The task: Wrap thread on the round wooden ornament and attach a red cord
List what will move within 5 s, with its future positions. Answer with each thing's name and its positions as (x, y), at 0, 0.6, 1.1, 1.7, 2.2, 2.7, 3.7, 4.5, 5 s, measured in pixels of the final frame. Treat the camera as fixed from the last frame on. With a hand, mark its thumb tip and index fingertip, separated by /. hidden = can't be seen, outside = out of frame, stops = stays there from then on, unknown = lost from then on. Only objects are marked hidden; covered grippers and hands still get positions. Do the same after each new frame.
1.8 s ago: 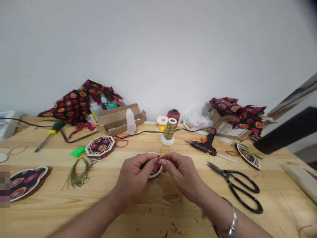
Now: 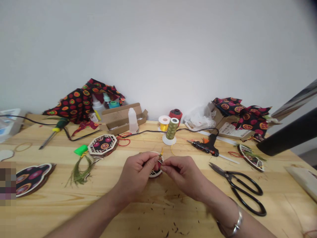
green thread tassel with yellow cord: (160, 157) (159, 156) (159, 157) (164, 166) (161, 156) (159, 154) (163, 161) stops
left hand: (158, 158)/(162, 165) (157, 158)/(162, 163) (157, 158)/(162, 163) (165, 169)/(165, 181) (158, 157)/(159, 166) (158, 156)/(161, 162) (161, 162)/(164, 171) (161, 159)/(160, 172) (163, 161)/(163, 173)
right hand: (164, 168)/(161, 175) (164, 170)/(167, 182) (164, 171)/(166, 184) (171, 164)/(165, 169) (167, 162)/(164, 171) (167, 170)/(163, 172) (169, 169)/(165, 172) (164, 164)/(164, 158) (164, 161)/(165, 161)

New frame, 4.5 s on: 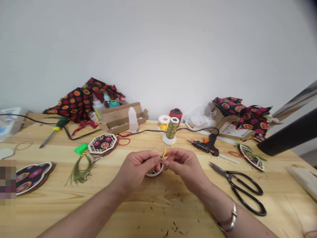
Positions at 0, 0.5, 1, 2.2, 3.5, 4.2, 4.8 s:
left hand: (161, 158)/(160, 171) (162, 161)/(163, 172) (162, 156)/(167, 162) (158, 158)/(161, 165) (160, 163)/(163, 169) (159, 160)/(162, 166) (157, 159)/(160, 164)
right hand: (163, 163)/(164, 157) (164, 160)/(165, 160) (166, 157)/(166, 162) (163, 161)/(164, 162) (168, 170)/(162, 173) (163, 165)/(161, 172) (166, 170)/(172, 183)

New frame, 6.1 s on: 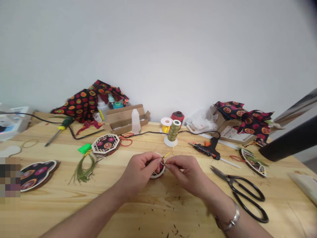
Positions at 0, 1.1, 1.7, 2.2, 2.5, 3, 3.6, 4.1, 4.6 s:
green thread tassel with yellow cord: (163, 158) (168, 170) (163, 157) (168, 168) (165, 159) (163, 158) (163, 159) (164, 162) (167, 164)
left hand: (161, 159)/(162, 168) (167, 173)/(168, 182) (160, 160)/(164, 165) (167, 170)/(167, 180) (163, 161)/(164, 169) (161, 159)/(162, 168) (160, 161)/(164, 164) (163, 165)/(165, 173) (164, 164)/(164, 174)
right hand: (167, 166)/(163, 172) (171, 163)/(168, 168) (168, 169)/(164, 173) (170, 162)/(167, 166) (167, 163)/(166, 166) (168, 165)/(162, 169) (167, 169)/(165, 174) (170, 169)/(167, 175) (170, 162)/(168, 168)

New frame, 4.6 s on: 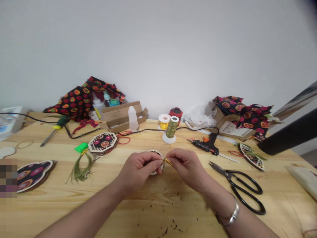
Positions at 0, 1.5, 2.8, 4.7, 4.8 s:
green thread tassel with yellow cord: (164, 161) (163, 164) (159, 153) stops
left hand: (162, 162)/(162, 171) (163, 166)/(166, 174) (159, 153)/(163, 154) stops
right hand: (168, 159)/(166, 165) (172, 164)/(164, 168) (163, 162)/(162, 165) unknown

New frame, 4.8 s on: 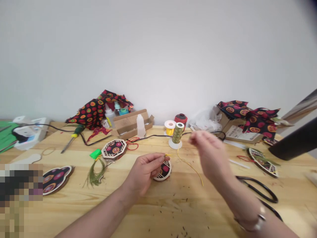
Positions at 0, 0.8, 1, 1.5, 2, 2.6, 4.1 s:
left hand: (166, 157)/(170, 160) (168, 159)/(172, 162) (169, 160)/(172, 162) (170, 164)/(175, 164) (168, 165)/(170, 158) (170, 164)/(172, 168) (165, 158)/(165, 158)
right hand: (187, 137)/(184, 138) (167, 162)/(164, 157) (168, 161)/(167, 158) (170, 159)/(170, 162) (171, 157)/(171, 163) (171, 159)/(171, 164) (173, 173)/(164, 170)

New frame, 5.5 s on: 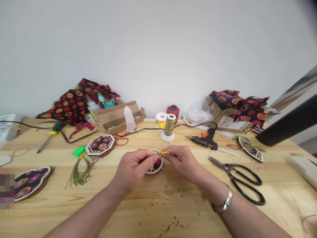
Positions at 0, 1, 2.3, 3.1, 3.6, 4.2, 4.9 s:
green thread tassel with yellow cord: (160, 153) (153, 150) (158, 154) (154, 148) (155, 150) (153, 147) (159, 154)
left hand: (158, 157)/(160, 160) (153, 152)/(155, 158) (159, 157)/(161, 163) (154, 151)/(156, 153) (155, 152)/(157, 154) (153, 149)/(156, 152) (159, 154)/(159, 163)
right hand: (163, 154)/(161, 163) (165, 164)/(159, 163) (166, 161)/(160, 163) (163, 157)/(161, 163) (163, 164)/(160, 163) (163, 170)/(153, 162) (162, 153)/(163, 157)

